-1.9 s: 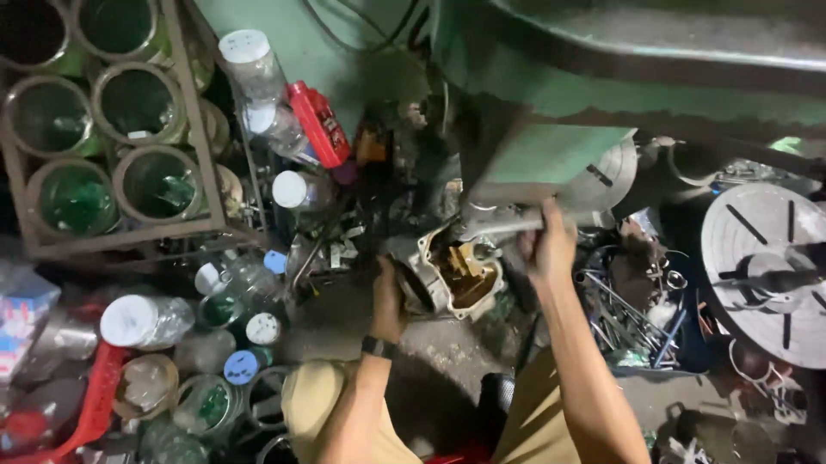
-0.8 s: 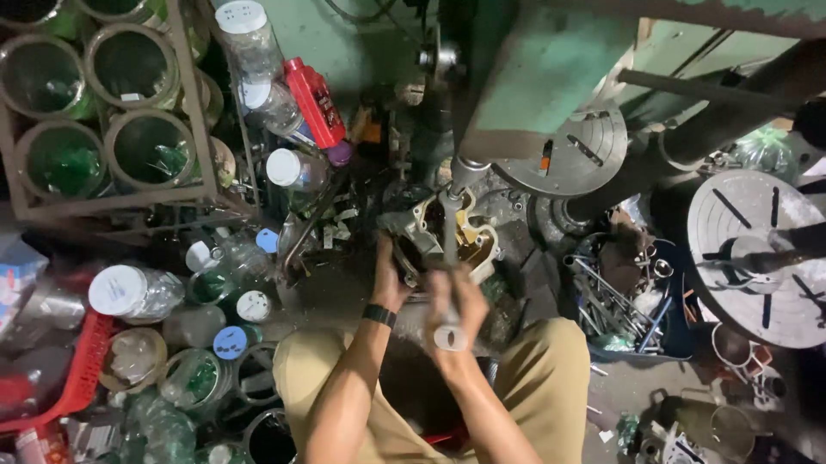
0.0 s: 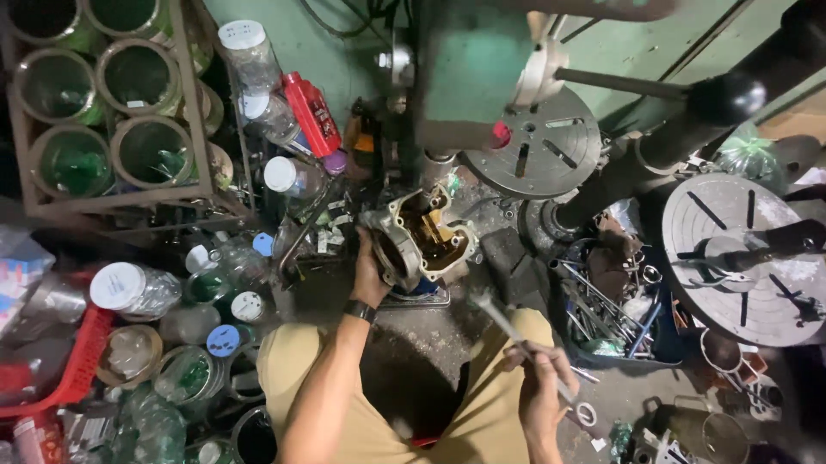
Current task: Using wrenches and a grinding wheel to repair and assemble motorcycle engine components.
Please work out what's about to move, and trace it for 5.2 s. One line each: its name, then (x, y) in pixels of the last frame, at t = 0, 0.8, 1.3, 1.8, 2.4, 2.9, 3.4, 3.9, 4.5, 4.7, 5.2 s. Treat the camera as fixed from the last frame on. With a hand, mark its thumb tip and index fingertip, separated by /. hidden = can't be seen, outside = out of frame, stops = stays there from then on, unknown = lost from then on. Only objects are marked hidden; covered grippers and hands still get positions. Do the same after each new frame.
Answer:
silver combination wrench: (532, 353) (544, 335) (505, 283) (519, 189) (532, 255) (392, 188) (496, 262) (521, 230) (468, 245) (463, 257) (513, 284)
left hand: (359, 231)/(391, 221) (412, 246)/(408, 237) (397, 246)/(386, 231) (405, 247)/(398, 249) (412, 238)/(397, 231) (410, 233)/(402, 231) (421, 236)/(412, 236) (422, 239)/(413, 233) stops
right hand: (542, 357)/(528, 348) (559, 337)/(540, 332) (516, 283)/(500, 278) (525, 146)/(505, 166) (504, 230)/(522, 253) (412, 184)/(416, 187) (483, 258)/(485, 250) (541, 221)/(524, 225) (456, 245)/(455, 243) (459, 264)/(456, 272) (526, 299)/(517, 282)

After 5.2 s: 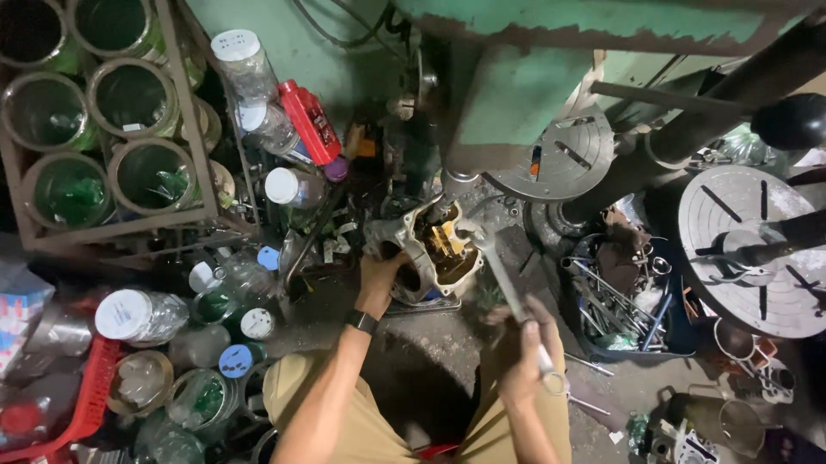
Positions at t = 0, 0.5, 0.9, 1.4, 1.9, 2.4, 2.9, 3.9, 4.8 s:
silver combination wrench: (515, 307) (596, 293) (543, 278) (495, 265) (382, 231) (522, 344) (521, 204) (419, 276) (390, 79)
aluminium motorcycle cylinder head: (426, 250) (428, 251) (424, 257) (422, 257) (437, 250) (440, 249) (428, 257) (403, 236) (424, 230)
left hand: (409, 254)/(401, 243) (405, 253)/(401, 244) (398, 255)/(400, 251) (406, 256)/(403, 255) (395, 261)/(394, 271) (412, 249)/(409, 244) (399, 242)/(406, 243) (396, 243)/(392, 236) (429, 236)/(416, 232)
right hand: (530, 323)/(518, 303) (618, 304)/(596, 286) (568, 271)/(545, 268) (512, 271)/(491, 257) (328, 265)/(349, 235) (549, 347)/(538, 330) (547, 180)/(526, 196) (404, 277)/(402, 247) (397, 89)/(400, 89)

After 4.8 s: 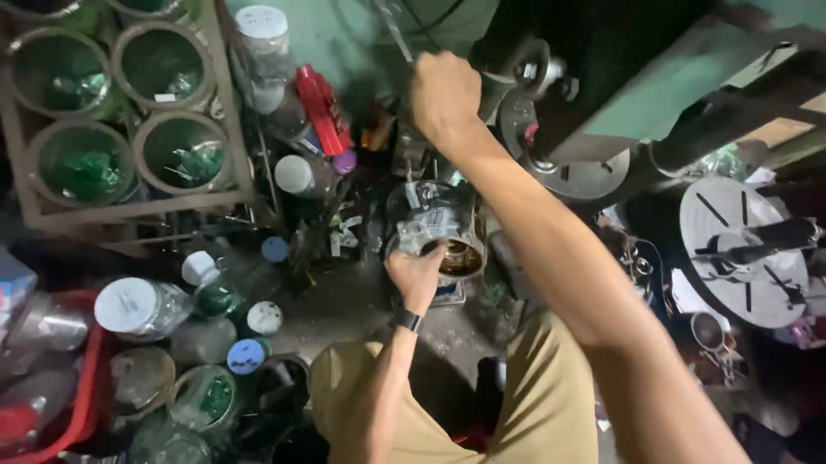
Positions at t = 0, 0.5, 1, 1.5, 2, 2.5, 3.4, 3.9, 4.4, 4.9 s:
silver combination wrench: (413, 67) (541, 273) (526, 257) (445, 165) (442, 100) (435, 110) (416, 83) (557, 282) (537, 266) (506, 234)
right hand: (421, 80)/(424, 79) (523, 283)/(527, 265) (512, 267)/(503, 250) (454, 172)/(452, 160) (445, 117)/(452, 106) (438, 117)/(442, 117) (411, 83)/(423, 84) (547, 279)/(548, 273) (519, 272)/(522, 256) (492, 235)/(496, 220)

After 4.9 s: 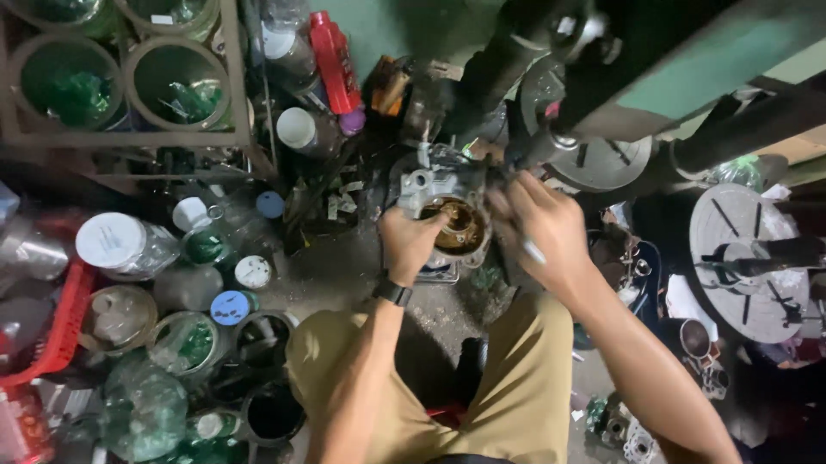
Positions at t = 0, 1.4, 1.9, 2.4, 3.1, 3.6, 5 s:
silver combination wrench: (514, 217) (641, 219) (582, 203) (513, 183) (595, 191) (555, 263) hidden
aluminium motorcycle cylinder head: (443, 213) (461, 218) (456, 213) (454, 218) (453, 212) (454, 213) (469, 229)
left hand: (447, 213)/(437, 205) (458, 222)/(446, 227) (453, 223)/(439, 214) (454, 220)/(441, 209) (451, 212)/(436, 210) (455, 208)/(443, 211) (467, 225)/(447, 215)
right hand: (498, 216)/(506, 200) (572, 182)/(576, 190) (548, 180)/(557, 191) (499, 176)/(504, 170) (517, 149)/(520, 148) (533, 249)/(539, 235) (509, 127)/(515, 98)

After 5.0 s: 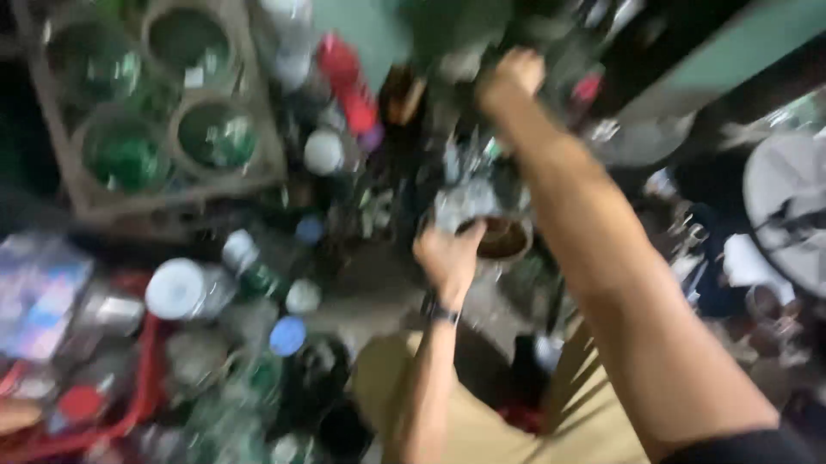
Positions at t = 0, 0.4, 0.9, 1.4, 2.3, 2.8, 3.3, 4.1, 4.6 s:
silver combination wrench: hidden (474, 117) (637, 319) (757, 248) (703, 256) (699, 232) (602, 189) (605, 165) (484, 189)
aluminium motorcycle cylinder head: (480, 222) (467, 212) (496, 201) (502, 199) (502, 199) (513, 195) (489, 204) (500, 204) (504, 196)
left hand: (478, 218)/(455, 209) (468, 211)/(459, 215) (470, 205)/(464, 197) (467, 200)/(466, 195) (475, 197)/(474, 192) (490, 194)/(487, 185) (473, 198)/(471, 195) (480, 196)/(477, 193) (454, 196)/(455, 195)
right hand: (515, 105)/(518, 73) (463, 137)/(467, 117) (666, 299)/(652, 315) (812, 277)/(761, 272) (701, 256)/(694, 245) (708, 262)/(680, 268) (623, 190)/(619, 208) (630, 166)/(630, 179) (478, 211)/(457, 208)

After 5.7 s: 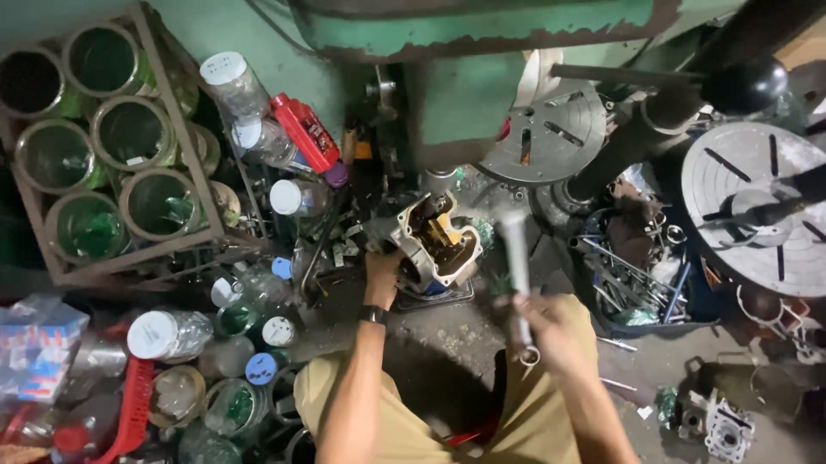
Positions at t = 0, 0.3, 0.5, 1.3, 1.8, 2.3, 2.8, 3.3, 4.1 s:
silver combination wrench: (520, 284) (496, 290) (479, 271) (302, 266) (497, 236) (403, 278) (351, 178) (434, 276) hidden
aluminium motorcycle cylinder head: (432, 245) (425, 245) (429, 248) (431, 233) (424, 242) (413, 246) (429, 242) (414, 245) (374, 256)
left hand: (406, 246)/(395, 238) (406, 245)/(401, 236) (408, 245)/(407, 240) (407, 242)/(398, 229) (399, 238)/(404, 238) (382, 252)/(386, 252) (389, 268)/(385, 268) (399, 249)/(390, 255) (378, 255)/(344, 232)
right hand: (522, 296)/(505, 306) (506, 300)/(502, 324) (493, 282)/(500, 287) (297, 274)/(294, 293) (504, 238)/(508, 254) (412, 285)/(401, 285) (306, 139)/(268, 133) (416, 316)/(410, 314) (361, 152)/(361, 119)

